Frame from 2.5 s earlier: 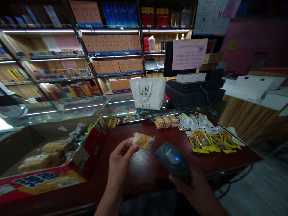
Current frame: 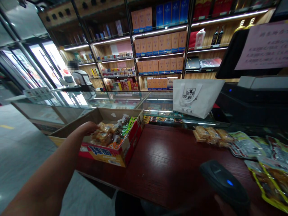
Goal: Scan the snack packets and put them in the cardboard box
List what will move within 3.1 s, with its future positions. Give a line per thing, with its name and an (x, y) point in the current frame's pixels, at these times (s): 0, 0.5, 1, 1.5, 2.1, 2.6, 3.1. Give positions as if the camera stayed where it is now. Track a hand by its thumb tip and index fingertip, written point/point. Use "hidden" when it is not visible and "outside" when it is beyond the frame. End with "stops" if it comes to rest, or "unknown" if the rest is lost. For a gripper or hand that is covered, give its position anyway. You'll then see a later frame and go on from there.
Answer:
black barcode scanner: hidden hidden (286, 207) outside (269, 189) (267, 190) (242, 195)
clear-wrapped golden snack packet: (202, 132) (202, 132) (202, 132) (204, 127) (232, 180) (213, 168) (196, 152)
left hand: (104, 121)/(97, 123) (128, 111)/(126, 108) unknown

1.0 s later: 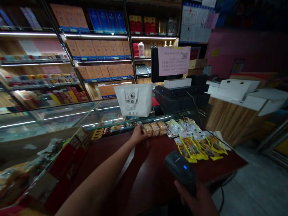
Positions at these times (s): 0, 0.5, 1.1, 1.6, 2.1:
black barcode scanner: (181, 170) (187, 168) (174, 162) (171, 164) (157, 179)
clear-wrapped golden snack packet: (147, 128) (148, 128) (153, 169) (139, 167) (127, 160)
right hand: (175, 179)/(182, 193) (183, 178)/(187, 191) (164, 174)/(167, 173) (161, 178)/(165, 184) (151, 194)/(154, 193)

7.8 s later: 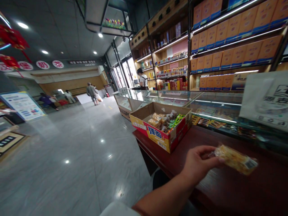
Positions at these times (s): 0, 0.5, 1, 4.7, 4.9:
clear-wrapped golden snack packet: (235, 160) (236, 156) (235, 147) hidden hidden
clear-wrapped golden snack packet: hidden hidden outside outside (278, 165)
left hand: (228, 163)/(219, 152) (227, 158)/(220, 147) (228, 149)/(219, 139) outside outside/(268, 151)

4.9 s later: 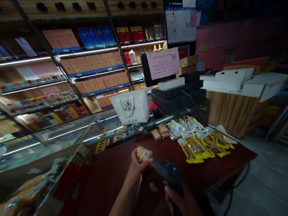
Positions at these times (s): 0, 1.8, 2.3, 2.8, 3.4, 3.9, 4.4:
black barcode scanner: (170, 174) hidden hidden (166, 188) (167, 175) (168, 176) (170, 170)
clear-wrapped golden snack packet: (144, 154) (41, 191) hidden hidden hidden hidden hidden
clear-wrapped golden snack packet: (156, 134) (156, 134) (156, 134) (156, 134) (156, 134) (152, 143) (150, 177)
left hand: (151, 157)/(139, 148) (33, 201)/(30, 191) unknown

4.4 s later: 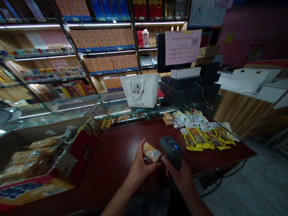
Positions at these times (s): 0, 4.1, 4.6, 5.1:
black barcode scanner: (171, 150) hidden (164, 159) (167, 162)
clear-wrapped golden snack packet: (168, 116) (166, 115) (156, 119) (133, 143)
left hand: (160, 165)/(146, 140) (169, 120)/(165, 111) (162, 124)/(153, 116) (131, 141)/(131, 137)

